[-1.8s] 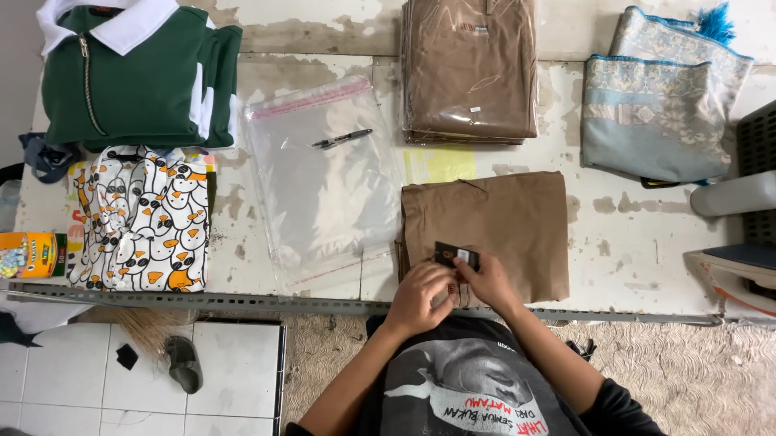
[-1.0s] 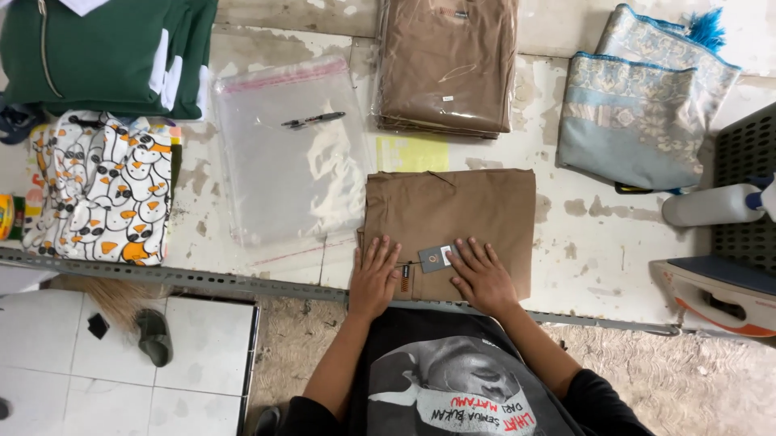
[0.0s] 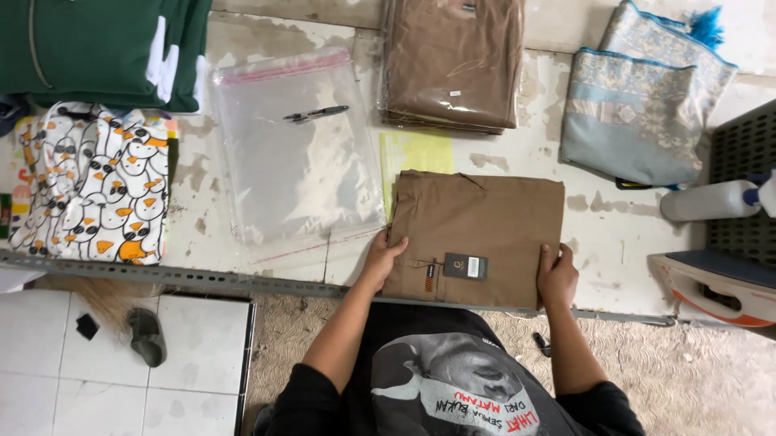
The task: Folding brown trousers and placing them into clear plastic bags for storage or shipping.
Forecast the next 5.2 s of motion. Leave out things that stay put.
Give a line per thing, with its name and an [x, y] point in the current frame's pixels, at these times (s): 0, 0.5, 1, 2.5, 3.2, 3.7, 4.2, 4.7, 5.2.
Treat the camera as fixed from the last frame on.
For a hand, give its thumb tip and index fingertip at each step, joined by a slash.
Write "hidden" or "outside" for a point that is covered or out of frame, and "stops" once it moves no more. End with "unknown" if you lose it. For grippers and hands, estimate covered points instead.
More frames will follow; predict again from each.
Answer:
brown trousers with hang tag: [475, 240] [485, 215] [493, 213] [509, 220] [519, 226] stops
clear plastic bag: [301, 173] [301, 173] [301, 173] [301, 173] [301, 173] [293, 178] [292, 185] stops
yellow sticker sheet packet: [415, 156] [415, 156] [415, 156] [415, 156] [422, 213] [412, 210] stops
left hand: [412, 233]/[399, 227] [428, 226]/[417, 223] [413, 234]/[419, 180] [480, 240]/[444, 229] [421, 213]/[413, 208] [316, 264]/[309, 248] [305, 267]/[304, 257] [277, 237]/[285, 211] [269, 229]/[279, 211]
right hand: [543, 245]/[559, 247] [590, 202]/[599, 191] [454, 307]/[470, 277] [509, 292]/[510, 290] [530, 287]/[537, 286] [417, 275]/[424, 255] [332, 269]/[325, 254] [311, 263]/[296, 244] [317, 239]/[302, 227]

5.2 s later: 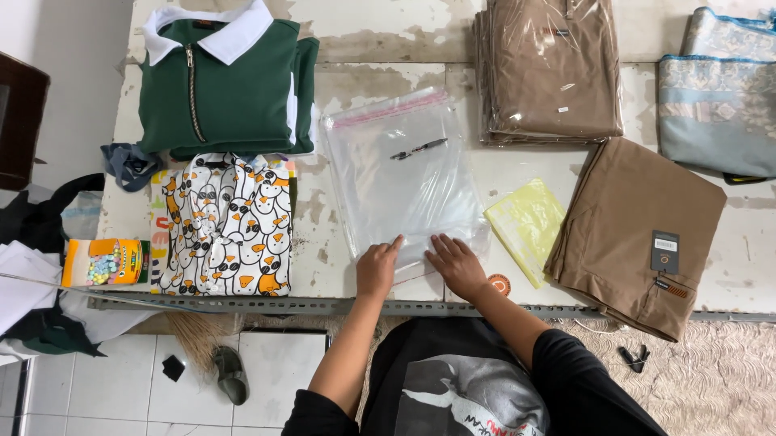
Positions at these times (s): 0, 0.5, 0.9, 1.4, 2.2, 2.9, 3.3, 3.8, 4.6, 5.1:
clear plastic bag: [410, 212] [411, 213] [428, 243] [519, 278] outside [739, 236] [759, 230] [732, 228] [739, 227] outside
left hand: [392, 256]/[401, 237] [391, 234]/[396, 222] [404, 258]/[395, 227] [488, 350]/[495, 298] [767, 309]/[711, 238] [660, 268]/[652, 243] [614, 245]/[613, 224] [565, 257]/[550, 248] [561, 275]/[551, 252] [588, 278]/[575, 262]
right hand: [441, 261]/[426, 251] [433, 261]/[418, 245] [464, 306]/[453, 296] [579, 302]/[569, 297] [756, 253]/[725, 233] [679, 257]/[684, 244] [710, 259]/[718, 236] [701, 294]/[704, 300] [696, 299]/[695, 295] [721, 295]/[722, 291]

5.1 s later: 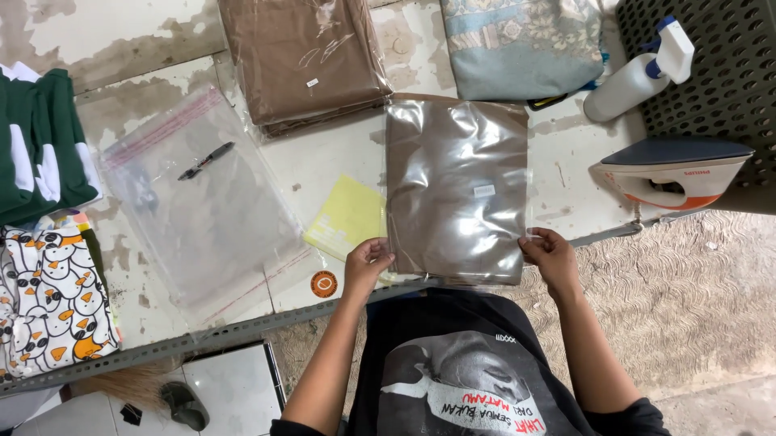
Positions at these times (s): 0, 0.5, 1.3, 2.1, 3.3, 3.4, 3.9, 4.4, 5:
brown trousers with hang tag: [456, 190] [456, 190] [459, 192] [412, 175] [343, 221] [341, 217] [342, 217] [304, 220] [318, 221]
clear plastic bag: [457, 194] [458, 201] [284, 218] outside stops
left hand: [394, 258]/[386, 241] [383, 246]/[384, 246] [197, 265]/[193, 265] [356, 257]/[343, 208] [147, 253]/[152, 242] [149, 256]/[132, 249] [320, 245]/[325, 237] [262, 220]/[258, 211] [256, 227]/[231, 222]
right hand: [520, 241]/[530, 234] [525, 242]/[525, 245] [490, 246]/[512, 246] [415, 232]/[384, 211] [529, 177]/[539, 163] [535, 181]/[550, 175] [350, 224]/[361, 209] [281, 257]/[268, 226] [457, 191]/[465, 171]

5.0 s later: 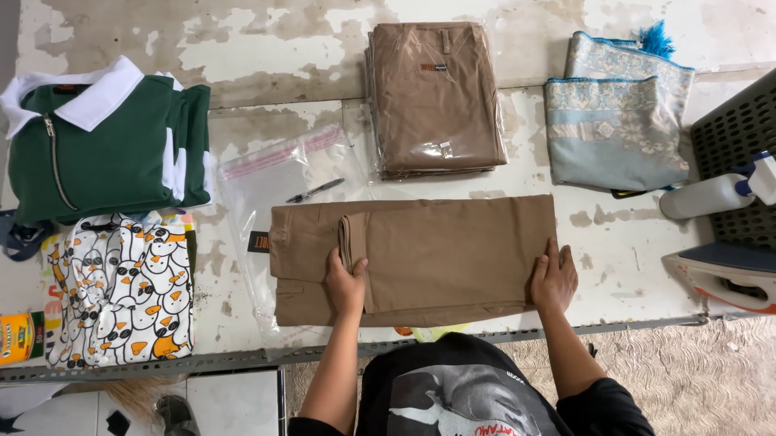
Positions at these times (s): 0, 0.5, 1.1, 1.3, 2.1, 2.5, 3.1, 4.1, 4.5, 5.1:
brown trousers with hang tag: [412, 260] [410, 263] [417, 261] [418, 261] [417, 268] [411, 264] [381, 266] [453, 264] [431, 268] [374, 267]
left hand: [362, 257]/[335, 247] [397, 280]/[380, 253] [394, 284]/[376, 254] [366, 280]/[354, 259] [380, 251]/[407, 228] [370, 260]/[366, 237] [342, 254]/[327, 252] [364, 281]/[362, 251] [400, 304]/[406, 274] [333, 259]/[332, 234]
right hand: [546, 256]/[553, 239] [522, 243]/[530, 222] [532, 228]/[559, 209] [531, 250]/[555, 247] [423, 272]/[437, 232] [456, 253]/[476, 233] [409, 265]/[444, 231] [563, 294]/[596, 283] [483, 298]/[516, 275] [346, 298]/[347, 260]

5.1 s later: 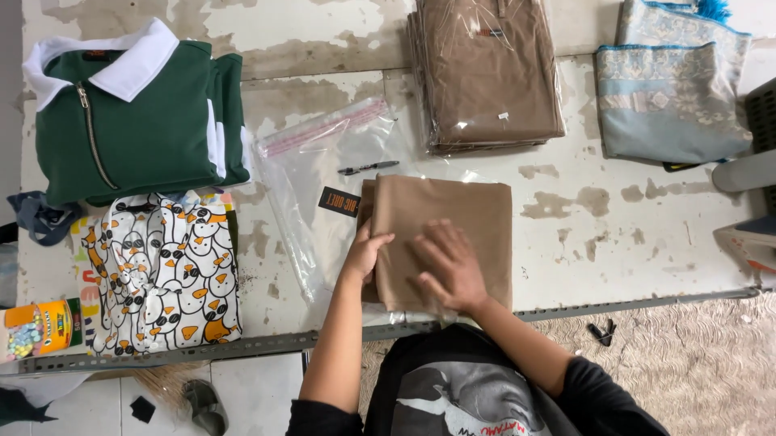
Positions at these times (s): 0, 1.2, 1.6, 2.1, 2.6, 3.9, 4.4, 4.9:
brown trousers with hang tag: [439, 245] [413, 247] [414, 244] [408, 246] [409, 251] [412, 254] [413, 257] [417, 258]
left hand: [395, 237]/[388, 212] [371, 226]/[356, 200] [371, 228]/[344, 206] [352, 221]/[346, 235] [343, 234]/[330, 235] [381, 288]/[346, 272] [373, 287]/[347, 291] [373, 288]/[352, 289]
right hand: [417, 277]/[416, 238] [445, 207]/[452, 180] [439, 205]/[445, 179] [438, 204]/[445, 178] [436, 208]/[438, 181] [475, 264]/[483, 234] [484, 255]/[493, 245] [487, 257]/[494, 248]

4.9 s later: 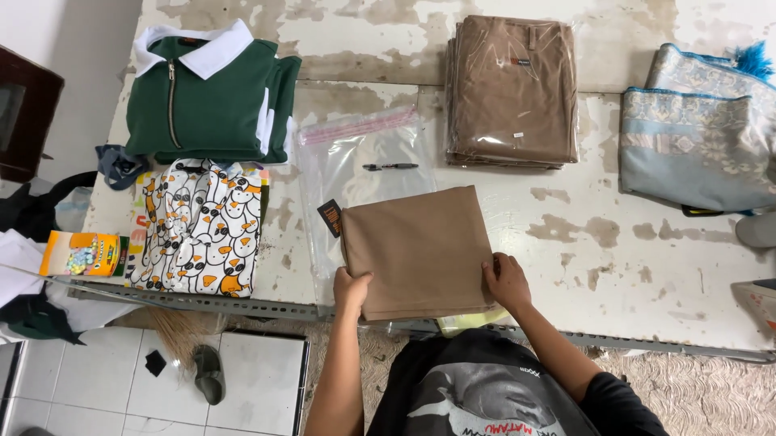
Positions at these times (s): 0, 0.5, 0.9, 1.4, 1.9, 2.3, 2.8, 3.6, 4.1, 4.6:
brown trousers with hang tag: [417, 253] [448, 241] [561, 212] [589, 246] [592, 248] [689, 275] [674, 263] [621, 267] [620, 269] [616, 273]
clear plastic bag: [335, 245] [335, 245] [335, 245] [386, 250] [383, 248] [421, 243] [428, 241] [426, 245] [429, 249] [422, 248]
yellow sticker sheet packet: [470, 321] [470, 321] [473, 281] [521, 270] stops
left hand: [371, 272]/[353, 271] [438, 241]/[420, 228] [449, 274]/[446, 258] [460, 281]/[444, 250] [462, 276]/[441, 247] [501, 267]/[483, 236] [476, 268]/[466, 241] [452, 284]/[439, 257] [486, 315]/[478, 289] [467, 288]/[465, 281]
right hand: [483, 264]/[493, 258] [448, 288]/[457, 249] [593, 227]/[618, 201] [625, 281]/[668, 278] [623, 262]/[631, 264] [709, 285]/[720, 277] [759, 286]/[740, 253] [581, 260]/[595, 235] [620, 278]/[624, 271] [633, 244]/[655, 247]

